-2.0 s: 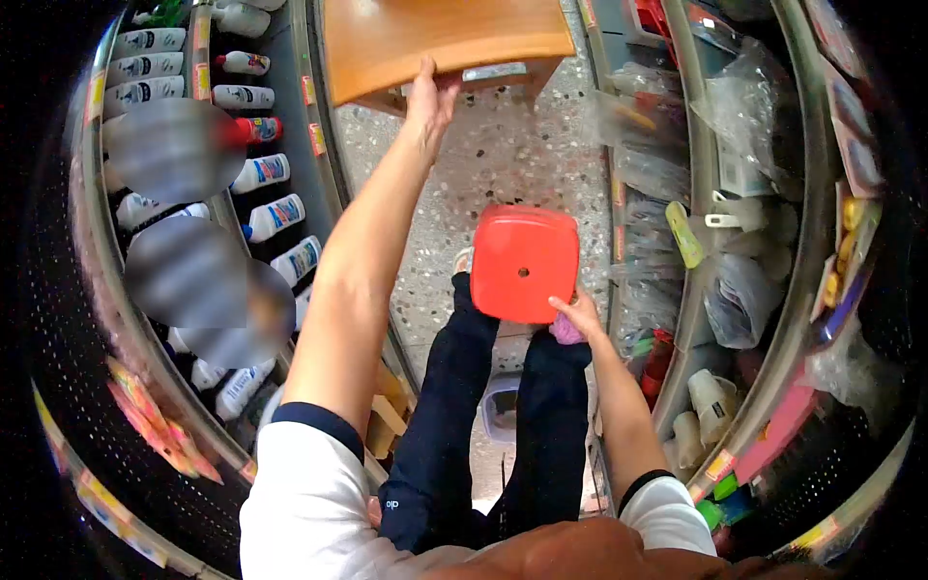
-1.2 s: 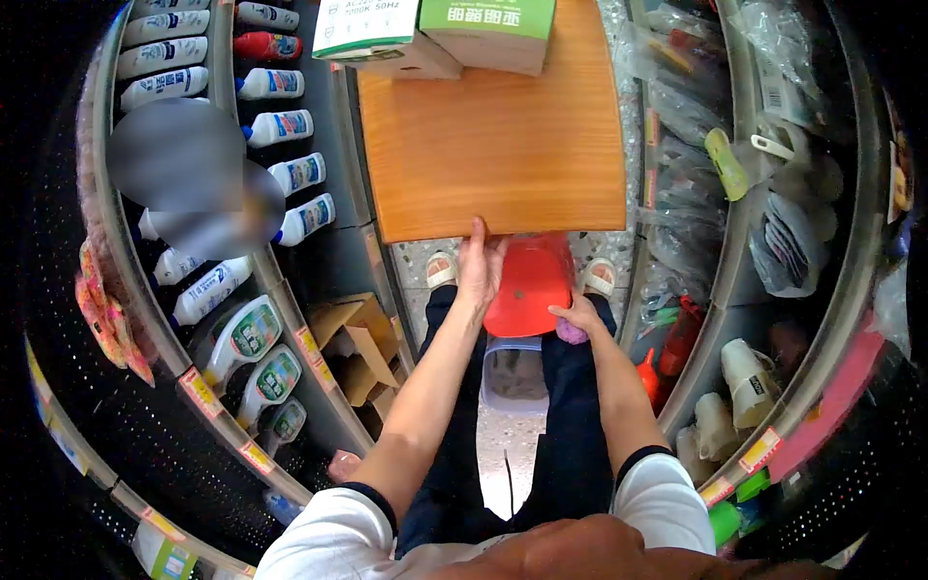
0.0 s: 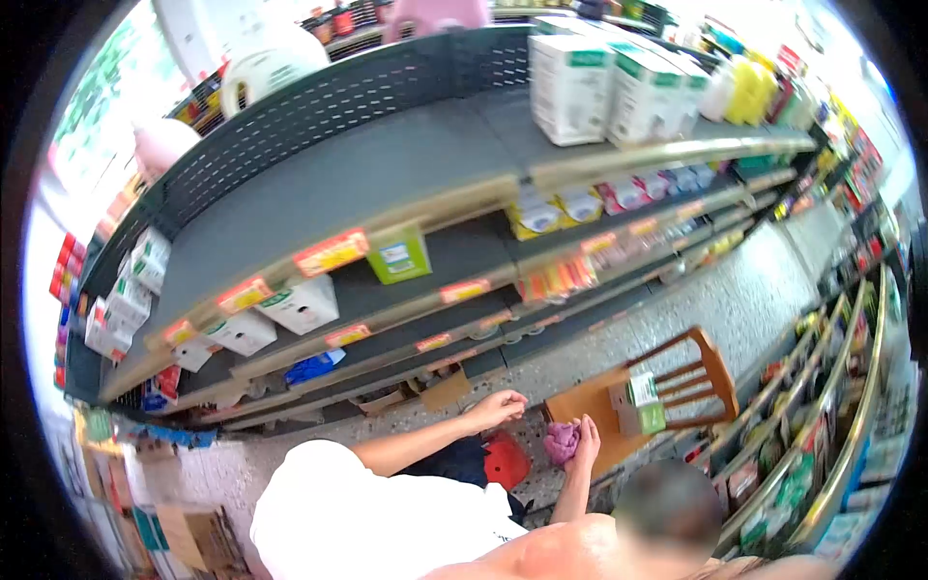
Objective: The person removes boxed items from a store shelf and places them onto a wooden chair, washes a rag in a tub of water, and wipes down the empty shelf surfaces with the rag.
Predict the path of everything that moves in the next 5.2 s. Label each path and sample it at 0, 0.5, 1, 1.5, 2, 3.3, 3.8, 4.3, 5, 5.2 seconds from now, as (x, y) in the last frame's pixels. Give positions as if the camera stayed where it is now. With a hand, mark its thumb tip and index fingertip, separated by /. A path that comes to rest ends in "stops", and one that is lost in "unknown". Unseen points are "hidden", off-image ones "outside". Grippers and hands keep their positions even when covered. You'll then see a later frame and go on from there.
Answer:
pink rag: (563, 441) (438, 331) (264, 246) (307, 262) (326, 256) stops
left hand: (522, 405)/(525, 402) (399, 337)/(409, 325) (187, 338)/(193, 323) (238, 485)/(237, 475) outside outside outside outside outside outside/(285, 574)
right hand: (584, 419)/(583, 415) (445, 284)/(442, 271) (246, 213)/(244, 203) (260, 230)/(262, 217) (264, 229)/(266, 216) stops

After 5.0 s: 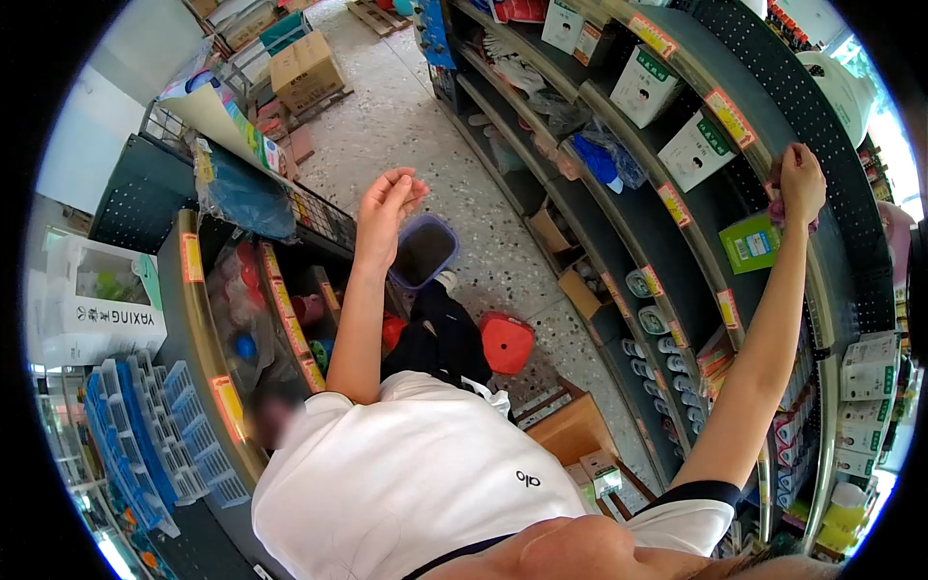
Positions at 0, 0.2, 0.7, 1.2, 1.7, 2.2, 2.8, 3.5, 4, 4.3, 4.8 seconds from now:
pink rag: (779, 200) (780, 203) (779, 200) (780, 200) (782, 200) (784, 203) (786, 206) (774, 152) (740, 70) (710, 52) (710, 52)
left hand: (402, 176)/(413, 172) (408, 172)/(416, 167) (417, 138)/(426, 136) (459, 125)/(467, 125) (498, 113)/(505, 114) (553, 43)/(560, 49) (527, 19)/(532, 24) outside outside outside outside
right hand: (793, 147)/(793, 144) (793, 147)/(795, 144) (793, 149)/(795, 146) (795, 149)/(795, 147) (795, 148)/(796, 148) (795, 147)/(796, 148) (798, 150)/(800, 154) (777, 102)/(778, 103) (707, 15)/(709, 15) outside outside

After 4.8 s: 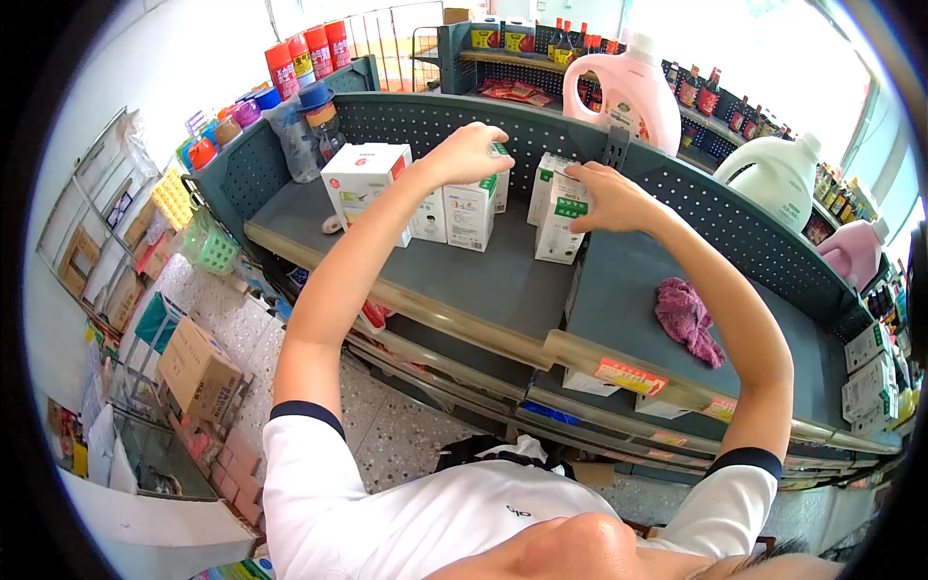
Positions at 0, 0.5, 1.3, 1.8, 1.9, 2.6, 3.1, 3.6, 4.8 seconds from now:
white box with red logo: (364, 186) (364, 186) (371, 196) (366, 200) (365, 203) (382, 145) (816, 492) outside outside
left hand: (510, 163)/(503, 139) (448, 159)/(442, 116) (340, 192)/(338, 141) (344, 194)/(346, 158) (342, 197)/(342, 160) (338, 160)/(322, 91) (780, 463)/(843, 357) outside/(789, 579) outside/(717, 574)
right hand: (577, 226)/(571, 168) (559, 211)/(559, 163) (517, 208)/(523, 151) (552, 208)/(548, 162) (560, 209)/(553, 168) (575, 222)/(592, 159) (799, 520)/(881, 448) unknown

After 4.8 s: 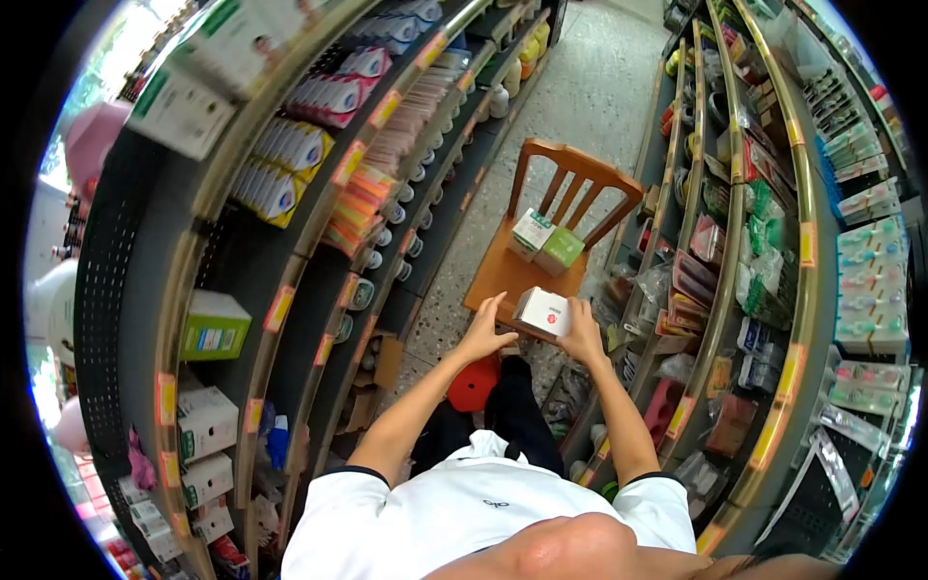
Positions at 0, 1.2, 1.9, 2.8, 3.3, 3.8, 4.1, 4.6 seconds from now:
white box with red logo: (542, 315) (579, 249) (552, 302) hidden hidden hidden hidden hidden
left hand: (516, 336)/(504, 291) (494, 317)/(478, 297) (390, 390)/(374, 375) outside (218, 578)/(210, 574) (195, 578)/(188, 574) (177, 577)/(166, 575) (164, 554)/(142, 548)
right hand: (561, 335)/(570, 299) (559, 263)/(589, 265) (450, 327)/(455, 306) (175, 538)/(162, 539) (151, 506)/(138, 502) (147, 513)/(132, 509) (142, 526)/(125, 521) (141, 514)/(116, 502)

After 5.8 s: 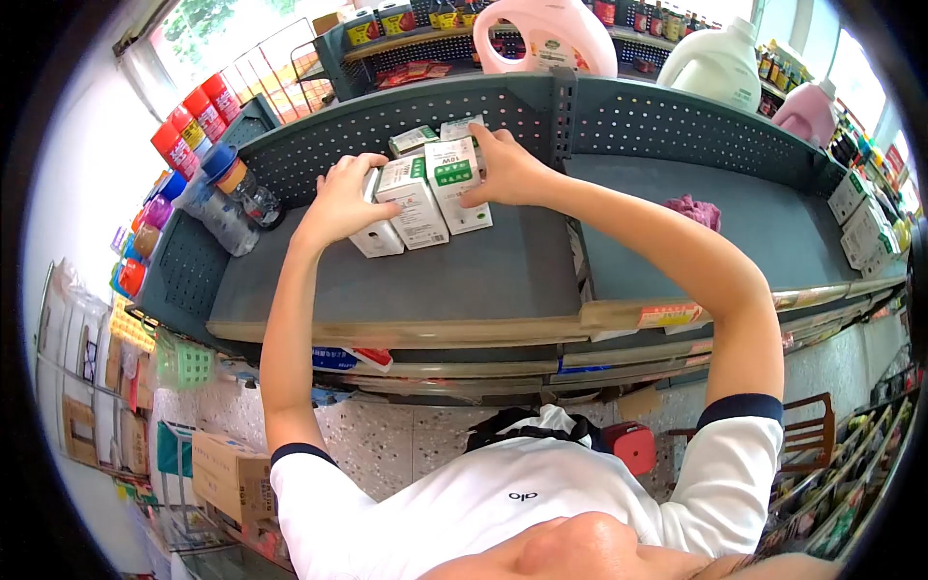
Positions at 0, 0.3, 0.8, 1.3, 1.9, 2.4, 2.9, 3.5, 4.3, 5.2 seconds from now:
pink rag: (696, 213) (696, 213) (686, 230) (704, 242) stops
bunch of small white-and-green light bulb boxes: (423, 191) (434, 188) (444, 191) (444, 191) (444, 191) (418, 193) (419, 190) (428, 178) (684, 125) (846, 468)
left hand: (395, 210)/(383, 164) (406, 207)/(396, 150) (598, 262)/(612, 241) (675, 316)/(676, 297) (448, 247)/(404, 178) (371, 220)/(328, 174) (388, 233)/(371, 175) (399, 212)/(398, 162) (632, 136)/(624, 91) (836, 467)/(850, 437)
right hand: (464, 206)/(473, 127) (502, 190)/(514, 115) (706, 249)/(695, 209) (738, 262)/(729, 232) (656, 227)/(629, 143) (485, 207)/(509, 121) (465, 219)/(470, 138) (467, 212)/(477, 124) (739, 193)/(739, 123) (829, 500)/(856, 477)

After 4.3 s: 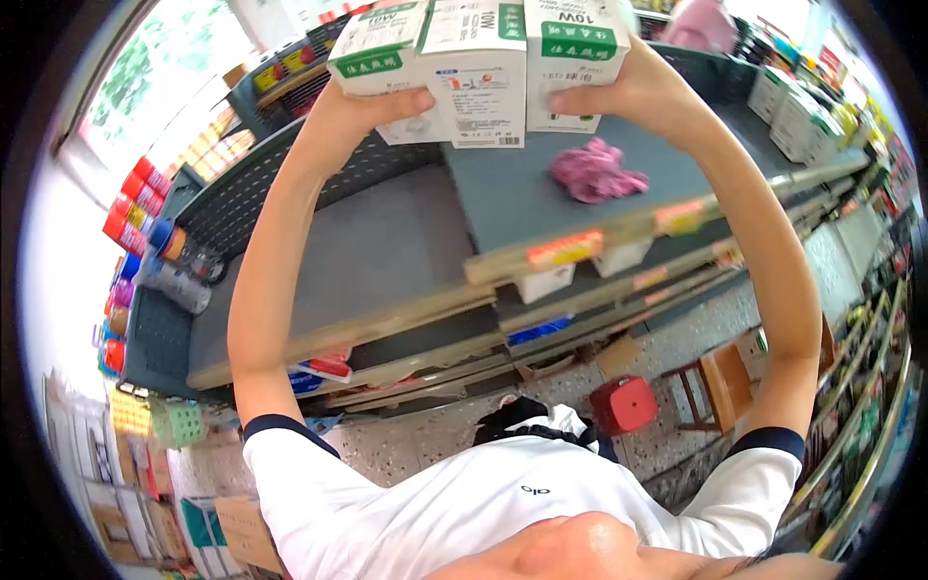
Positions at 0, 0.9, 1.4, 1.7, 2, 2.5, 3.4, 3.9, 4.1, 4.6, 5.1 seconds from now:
pink rag: (596, 171) (596, 171) (596, 171) (596, 171) (596, 171) (596, 171) (596, 171) (596, 171) (596, 171) (576, 170) (692, 112)
bunch of small white-and-green light bulb boxes: (478, 70) (846, 360) (787, 376) (765, 375) (753, 371) (750, 368) (753, 371) (753, 371) hidden hidden hidden
left hand: (426, 101)/(423, 65) (833, 361)/(840, 327) (775, 378)/(785, 353) (750, 377)/(759, 355) (737, 371)/(746, 351) (731, 363)/(739, 341) (715, 342)/(709, 325) (566, 411)/(550, 402) (500, 458)/(484, 452) (439, 480)/(425, 477) (401, 410)/(392, 404)
right hand: (558, 105)/(546, 42) (838, 398)/(862, 366) (772, 402)/(788, 390) (752, 396)/(770, 386) (741, 388)/(759, 383) (740, 393)/(753, 392) (776, 325)/(784, 313) (733, 281)/(735, 265) (688, 236)/(688, 207) (591, 187)/(563, 166) (716, 100)/(706, 71)

